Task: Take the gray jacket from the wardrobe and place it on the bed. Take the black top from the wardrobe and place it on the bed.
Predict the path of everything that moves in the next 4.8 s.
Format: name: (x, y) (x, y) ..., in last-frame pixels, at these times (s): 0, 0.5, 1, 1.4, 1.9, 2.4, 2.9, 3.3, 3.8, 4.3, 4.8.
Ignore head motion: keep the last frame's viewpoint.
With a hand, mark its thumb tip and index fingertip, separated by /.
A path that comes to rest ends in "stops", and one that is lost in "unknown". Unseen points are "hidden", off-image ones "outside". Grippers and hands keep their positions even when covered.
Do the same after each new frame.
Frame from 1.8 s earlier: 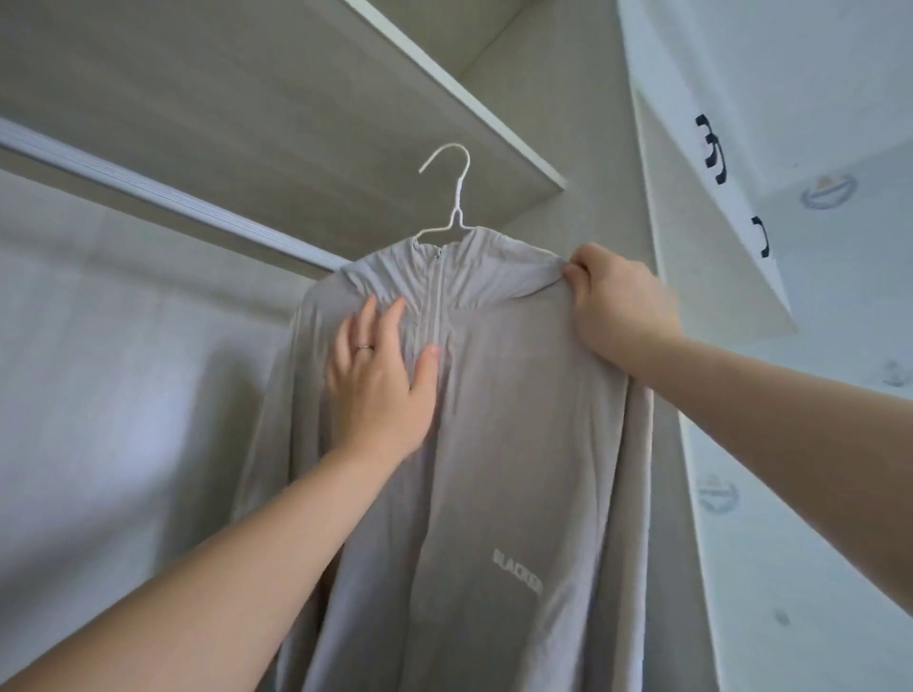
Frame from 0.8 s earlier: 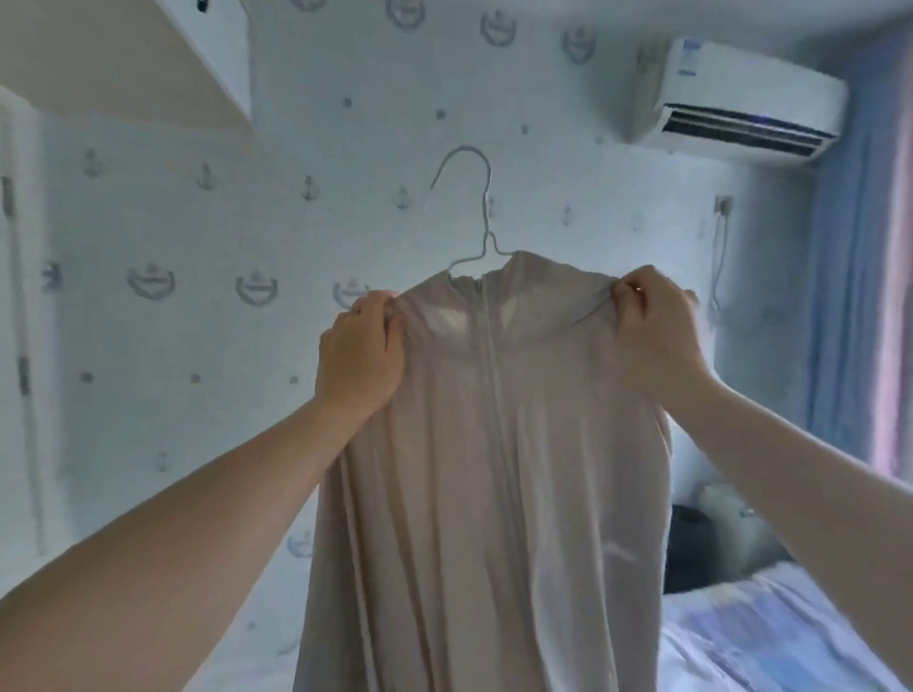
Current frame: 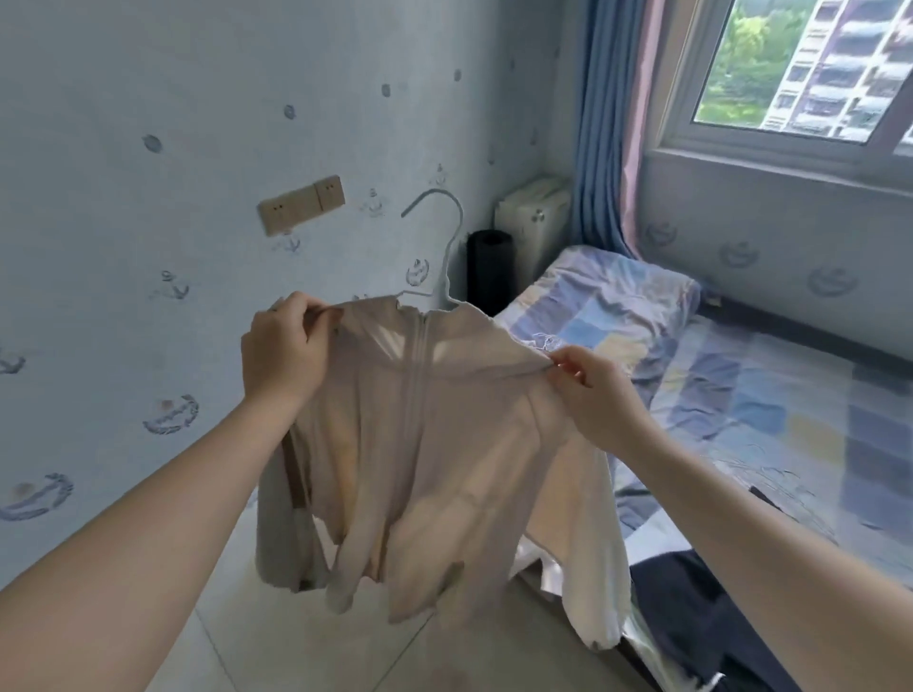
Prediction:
gray zip jacket on hanger: (435, 457) (516, 363) (523, 371) (522, 413) (540, 413) (540, 413) (540, 413) hidden hidden hidden hidden
left hand: (330, 309)/(324, 317) (466, 225)/(459, 235) (496, 260)/(494, 265) (511, 312)/(508, 314) (533, 335)/(534, 327) (595, 356)/(608, 345) (737, 620)/(797, 605) outside unknown
right hand: (551, 370)/(538, 372) (629, 265)/(622, 263) (613, 292)/(608, 292) (598, 340)/(598, 341) (557, 355)/(574, 345) (612, 371)/(643, 360) (728, 684)/outside outside unknown

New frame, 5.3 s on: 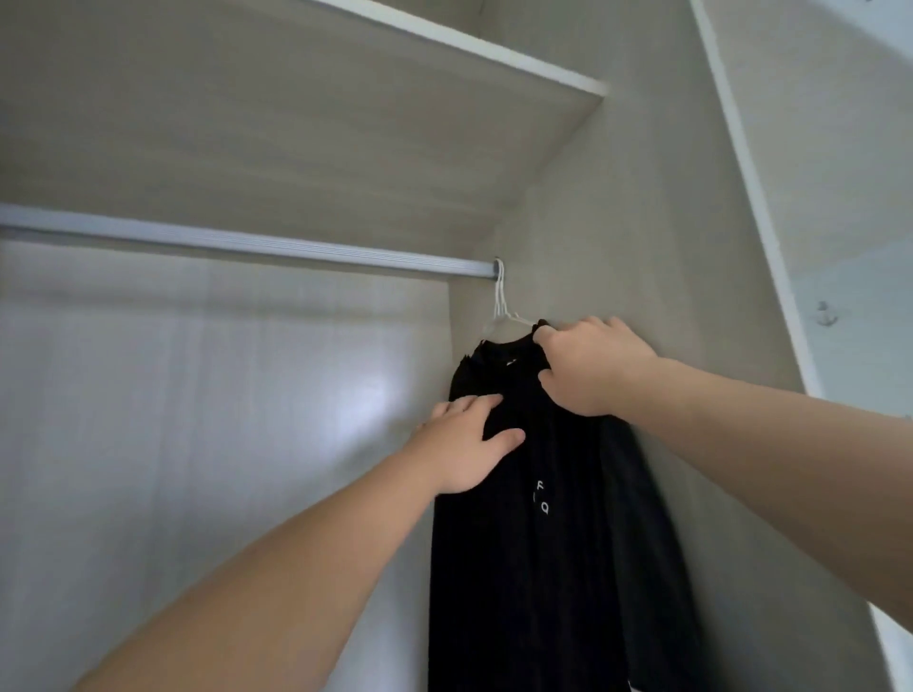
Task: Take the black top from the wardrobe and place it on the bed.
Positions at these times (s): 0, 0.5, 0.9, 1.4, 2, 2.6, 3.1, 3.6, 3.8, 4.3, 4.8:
black long-sleeve top on hanger: (521, 521) (508, 509) (488, 511) (484, 502) (866, 533) hidden hidden hidden hidden hidden hidden
left hand: (520, 428)/(499, 388) (530, 415)/(514, 380) (511, 408)/(508, 373) (502, 409)/(488, 373) (776, 295)/(681, 240) unknown
right hand: (547, 364)/(546, 347) (525, 349)/(526, 342) (507, 343)/(500, 350) (498, 303)/(508, 315) outside unknown

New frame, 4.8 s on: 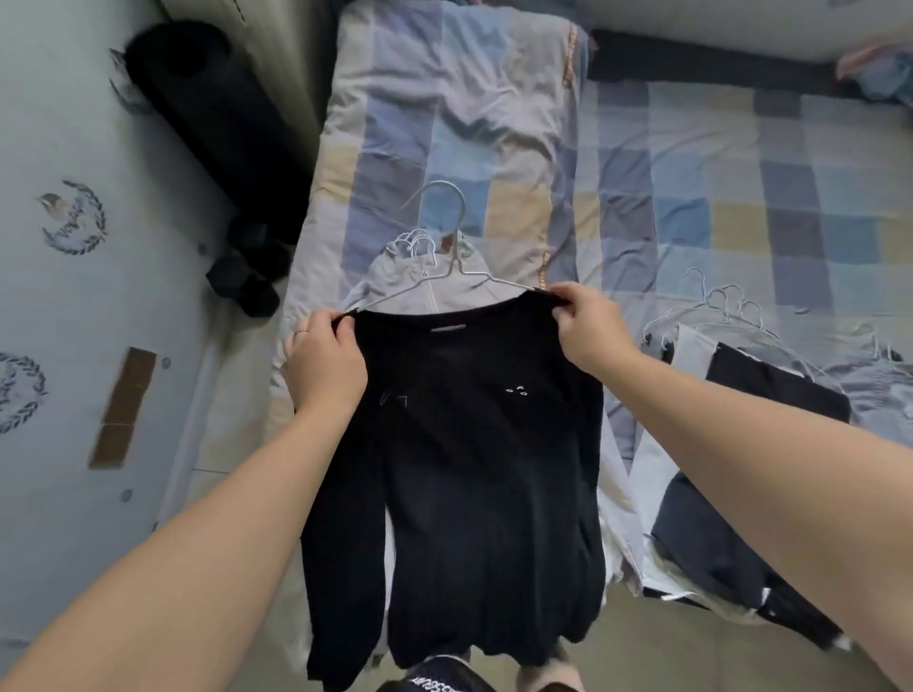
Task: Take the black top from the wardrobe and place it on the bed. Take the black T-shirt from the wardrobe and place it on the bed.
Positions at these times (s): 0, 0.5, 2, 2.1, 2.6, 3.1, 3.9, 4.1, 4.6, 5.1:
left hand: (338, 319)/(337, 322) (454, 377)/(435, 335) outside unknown
right hand: (558, 310)/(549, 289) (522, 394)/(529, 345) outside unknown

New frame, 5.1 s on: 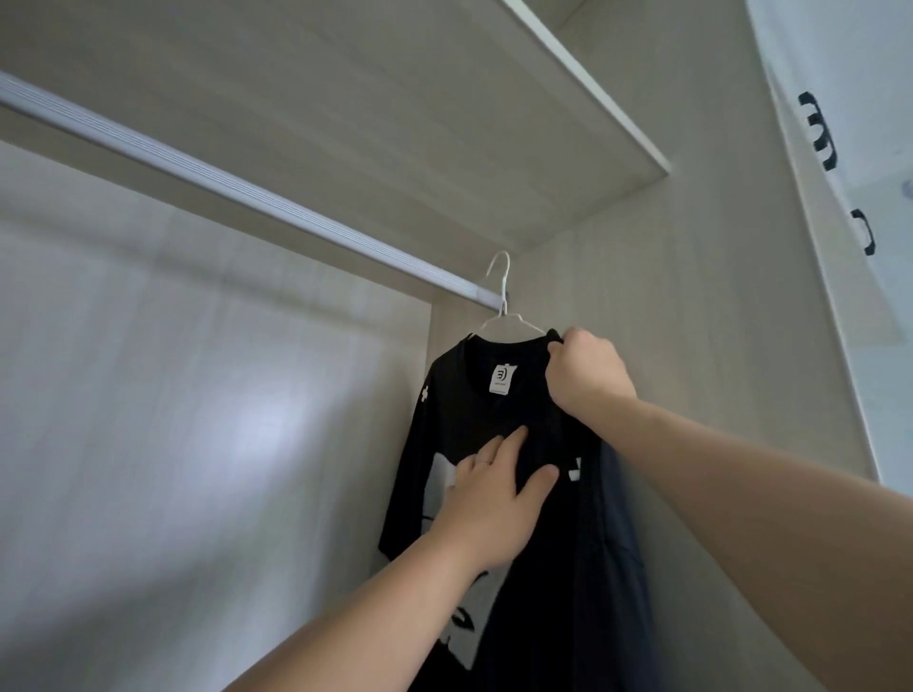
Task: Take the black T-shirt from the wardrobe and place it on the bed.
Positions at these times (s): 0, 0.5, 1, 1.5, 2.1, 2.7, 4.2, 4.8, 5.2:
black graphic T-shirt on hanger: (514, 542) (646, 550) outside hidden hidden hidden hidden hidden hidden
left hand: (550, 463)/(523, 418) (625, 404)/(567, 349) outside unknown
right hand: (558, 341)/(565, 361) (790, 273)/(788, 290) outside unknown

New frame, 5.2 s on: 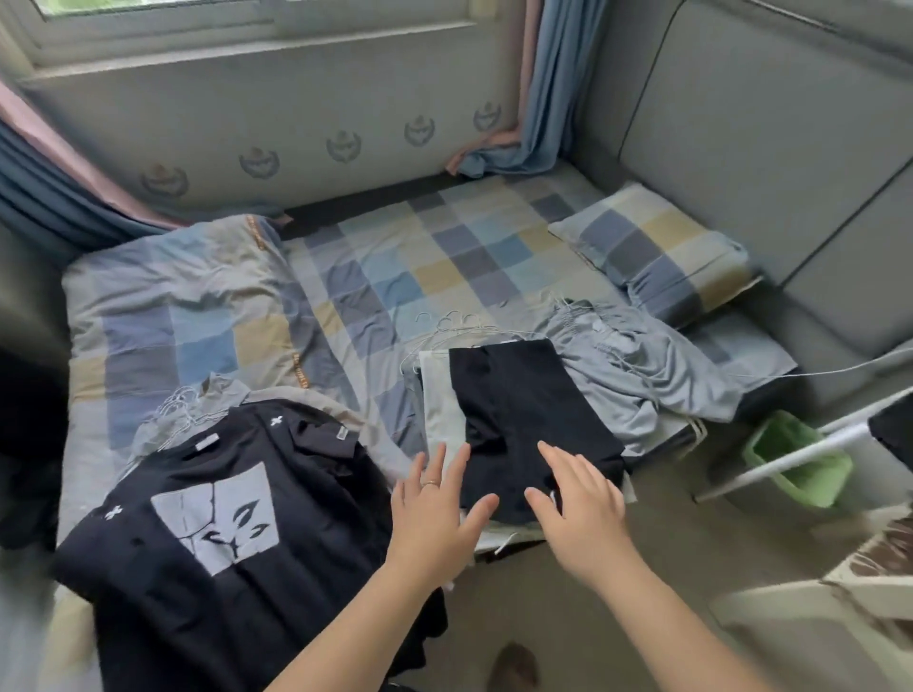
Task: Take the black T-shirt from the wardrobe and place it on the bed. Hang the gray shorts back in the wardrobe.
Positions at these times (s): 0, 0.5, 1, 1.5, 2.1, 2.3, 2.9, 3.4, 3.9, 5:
gray drawstring shorts on hanger: (628, 364) (628, 364) (628, 364) (628, 364) (628, 364) (628, 364) (623, 378) (641, 340) (666, 235) outside
left hand: (491, 490)/(465, 439) (681, 454)/(653, 405) (684, 329)/(659, 303) (643, 291)/(612, 279) (623, 306)/(601, 305) (591, 322)/(574, 319) (561, 318)/(559, 318) (611, 277)/(612, 273) (663, 173)/(655, 182) outside
right hand: (533, 481)/(542, 436) (743, 478)/(753, 439) (745, 329)/(744, 308) (714, 277)/(706, 262) (662, 286)/(651, 278) (630, 307)/(624, 298) (601, 306)/(597, 298) (649, 268)/(641, 269) (718, 174)/(715, 172) outside

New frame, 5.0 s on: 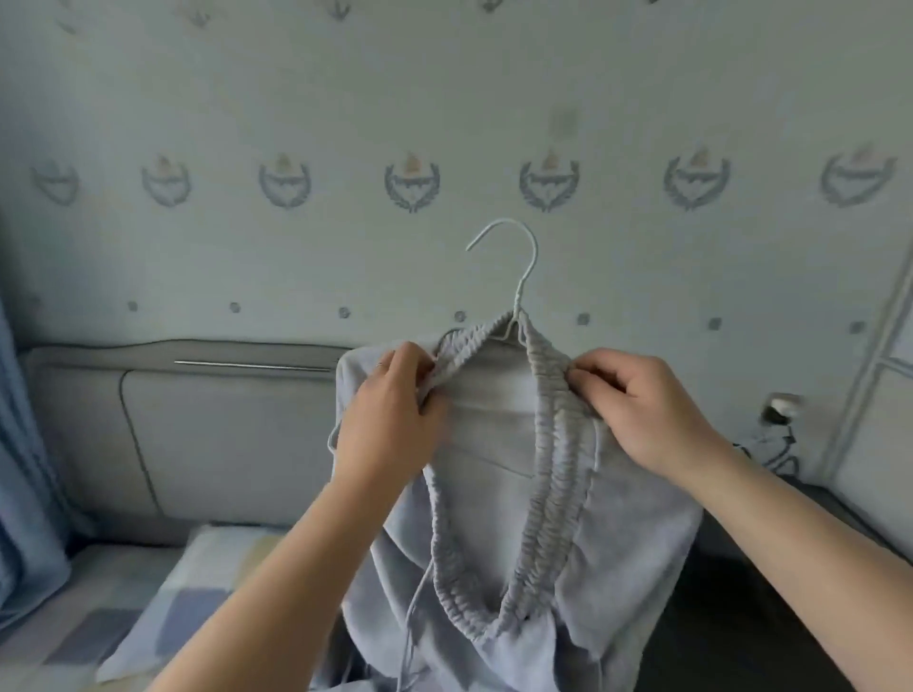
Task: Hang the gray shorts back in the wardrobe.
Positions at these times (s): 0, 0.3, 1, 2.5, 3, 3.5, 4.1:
gray drawstring shorts on hanger: (521, 514) (895, 561) hidden outside outside outside outside
left hand: (426, 391)/(427, 376) outside unknown
right hand: (569, 370)/(556, 393) outside unknown

